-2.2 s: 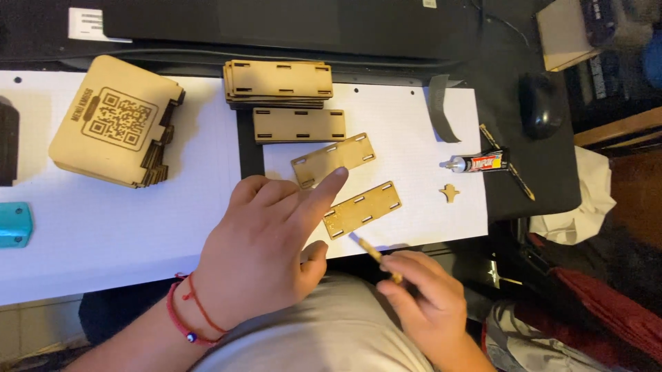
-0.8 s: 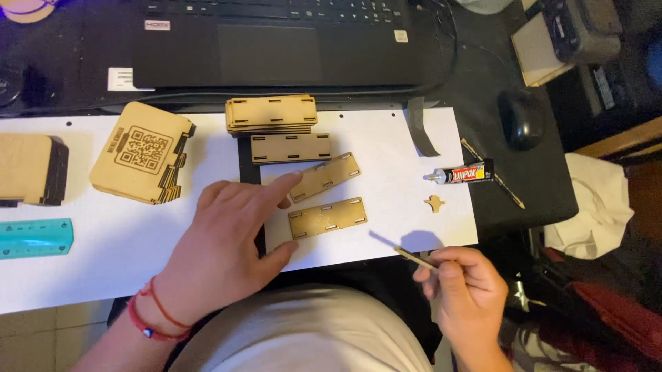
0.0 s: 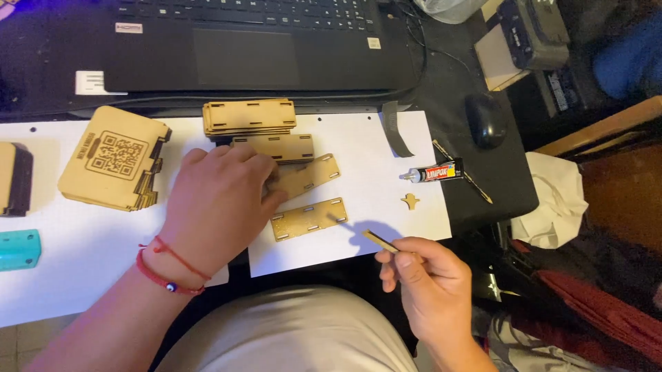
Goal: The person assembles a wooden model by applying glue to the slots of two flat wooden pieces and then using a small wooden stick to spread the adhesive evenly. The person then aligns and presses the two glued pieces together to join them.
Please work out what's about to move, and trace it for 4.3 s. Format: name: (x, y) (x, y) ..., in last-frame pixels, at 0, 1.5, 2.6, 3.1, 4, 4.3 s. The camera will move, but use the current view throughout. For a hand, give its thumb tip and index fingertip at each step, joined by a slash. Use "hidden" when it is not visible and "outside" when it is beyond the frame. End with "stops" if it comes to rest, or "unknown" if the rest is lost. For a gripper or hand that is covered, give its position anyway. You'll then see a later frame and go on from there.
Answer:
thin wooden stick: (387, 246) (368, 184) hidden hidden (362, 177) (362, 177)
slotted wooden plate: (304, 178) (308, 202) (310, 218) stops
left hand: (279, 189)/(264, 187) (260, 224)/(283, 211) (285, 240)/(280, 211) (284, 239)/(279, 213) (273, 236)/(281, 199) (268, 228)/(277, 188)
right hand: (400, 259)/(396, 247) (378, 211)/(373, 187) (341, 228)/(328, 196) (340, 229)/(328, 196) (342, 218)/(332, 187) (343, 221)/(338, 191)

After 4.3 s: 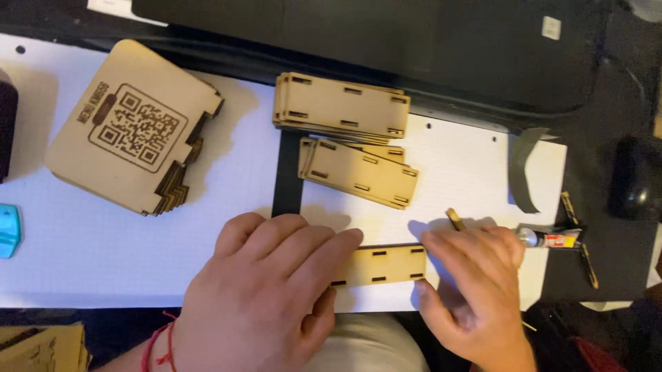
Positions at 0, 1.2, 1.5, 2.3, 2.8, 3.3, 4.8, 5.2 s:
left hand: (327, 285)/(355, 235) (322, 296)/(343, 273) (330, 293)/(344, 274) (341, 323)/(363, 265) (344, 313)/(365, 267) (349, 311)/(372, 278) (323, 302)/(346, 283) (326, 305)/(351, 282)
right hand: (417, 282)/(422, 237) (402, 297)/(398, 272) (399, 291)/(399, 272) (400, 301)/(391, 265) (399, 298)/(391, 263) (398, 299)/(391, 269) (399, 302)/(394, 269) (435, 287)/(431, 267)

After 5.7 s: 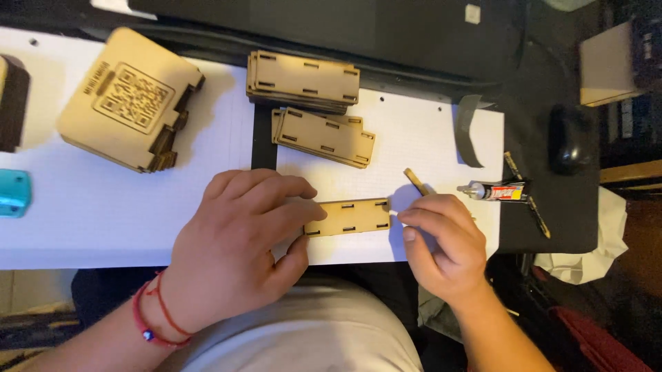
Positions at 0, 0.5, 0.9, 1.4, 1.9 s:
left hand: (301, 239)/(317, 222) (294, 245)/(311, 213) (274, 208)/(281, 201) (322, 254)/(329, 236) (328, 223)/(337, 219)
right hand: (410, 226)/(404, 215) (437, 214)/(424, 221) (426, 218)/(424, 219) (378, 250)/(386, 204) (369, 239)/(377, 222)

